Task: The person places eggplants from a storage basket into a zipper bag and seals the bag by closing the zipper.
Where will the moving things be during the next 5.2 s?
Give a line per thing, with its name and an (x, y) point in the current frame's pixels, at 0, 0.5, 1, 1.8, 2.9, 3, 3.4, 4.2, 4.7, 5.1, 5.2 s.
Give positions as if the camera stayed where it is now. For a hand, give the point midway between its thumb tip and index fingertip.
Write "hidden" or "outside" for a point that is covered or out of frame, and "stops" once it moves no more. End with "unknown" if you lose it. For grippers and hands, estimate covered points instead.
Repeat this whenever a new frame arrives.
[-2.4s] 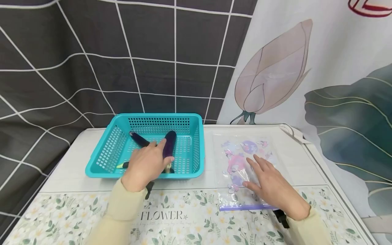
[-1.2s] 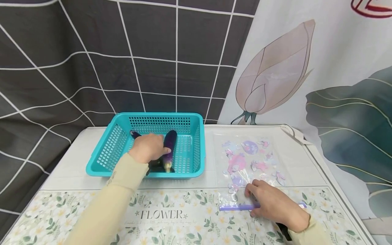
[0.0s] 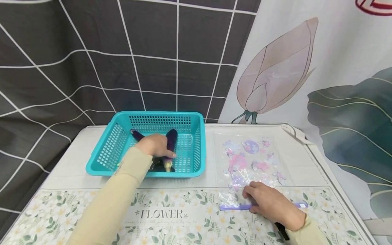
large purple eggplant: (170, 146) (170, 146) (171, 147) (170, 145) (166, 142) (165, 142) (165, 141) (169, 141) (175, 144) (182, 149) (182, 150)
left hand: (170, 157) (173, 152) (173, 151) (168, 155) (165, 151) (164, 150) (164, 146) (165, 148) (170, 150) (175, 154) (176, 155)
right hand: (250, 208) (250, 204) (250, 203) (249, 198) (247, 191) (247, 190) (244, 191) (241, 192) (241, 190) stops

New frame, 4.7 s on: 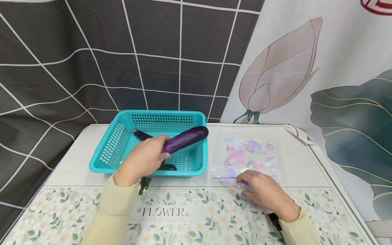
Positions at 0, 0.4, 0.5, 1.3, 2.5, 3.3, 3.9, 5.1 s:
large purple eggplant: (177, 143) (184, 148) (184, 149) (193, 159) (205, 174) (207, 178) (208, 177) (212, 177)
left hand: (172, 148) (177, 153) (178, 153) (185, 162) (197, 174) (202, 179) (204, 179) (209, 178)
right hand: (243, 190) (241, 187) (241, 187) (240, 186) (240, 184) (243, 177) (243, 173) (245, 170)

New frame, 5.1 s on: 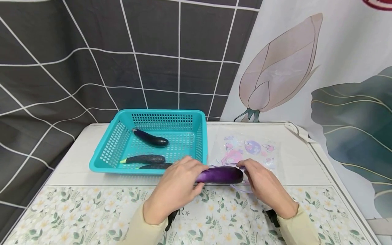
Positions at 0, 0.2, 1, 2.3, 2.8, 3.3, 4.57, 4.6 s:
large purple eggplant: (212, 176) (213, 176) (214, 176) (217, 177) (219, 178) (220, 179) (225, 179) (225, 179)
left hand: (208, 177) (209, 177) (210, 178) (213, 179) (214, 181) stops

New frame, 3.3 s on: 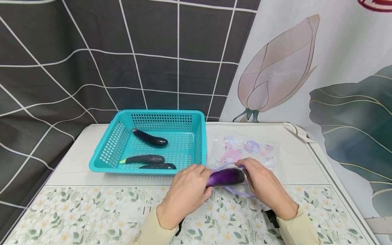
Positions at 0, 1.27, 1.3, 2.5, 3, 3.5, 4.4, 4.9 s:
large purple eggplant: (219, 178) (223, 178) (223, 178) (225, 177) (227, 176) (228, 175) (230, 174) (231, 173)
left hand: (213, 181) (215, 182) (215, 182) (217, 183) (218, 183) (220, 183) (224, 184) (223, 181)

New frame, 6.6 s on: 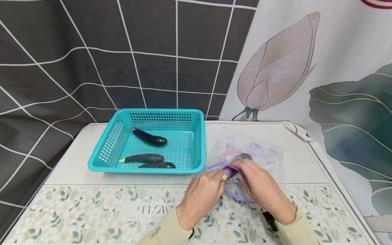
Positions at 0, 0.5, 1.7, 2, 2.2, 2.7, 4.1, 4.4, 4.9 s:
large purple eggplant: (235, 167) (236, 164) (239, 159) (239, 157) (239, 157) (240, 157) stops
left hand: (227, 179) (228, 176) (225, 170) (224, 170) (224, 170) (224, 172) (229, 174) stops
right hand: (239, 169) (239, 169) (238, 170) (238, 170) (237, 170) (240, 169) (245, 165) (247, 163) (247, 163)

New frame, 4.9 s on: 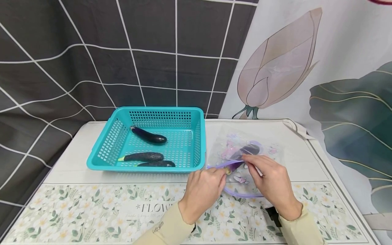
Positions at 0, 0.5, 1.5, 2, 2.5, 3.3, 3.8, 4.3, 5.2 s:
left hand: (229, 175) (221, 171) (201, 159) (191, 154) (184, 149) (170, 144) (165, 142) (158, 137) (149, 132)

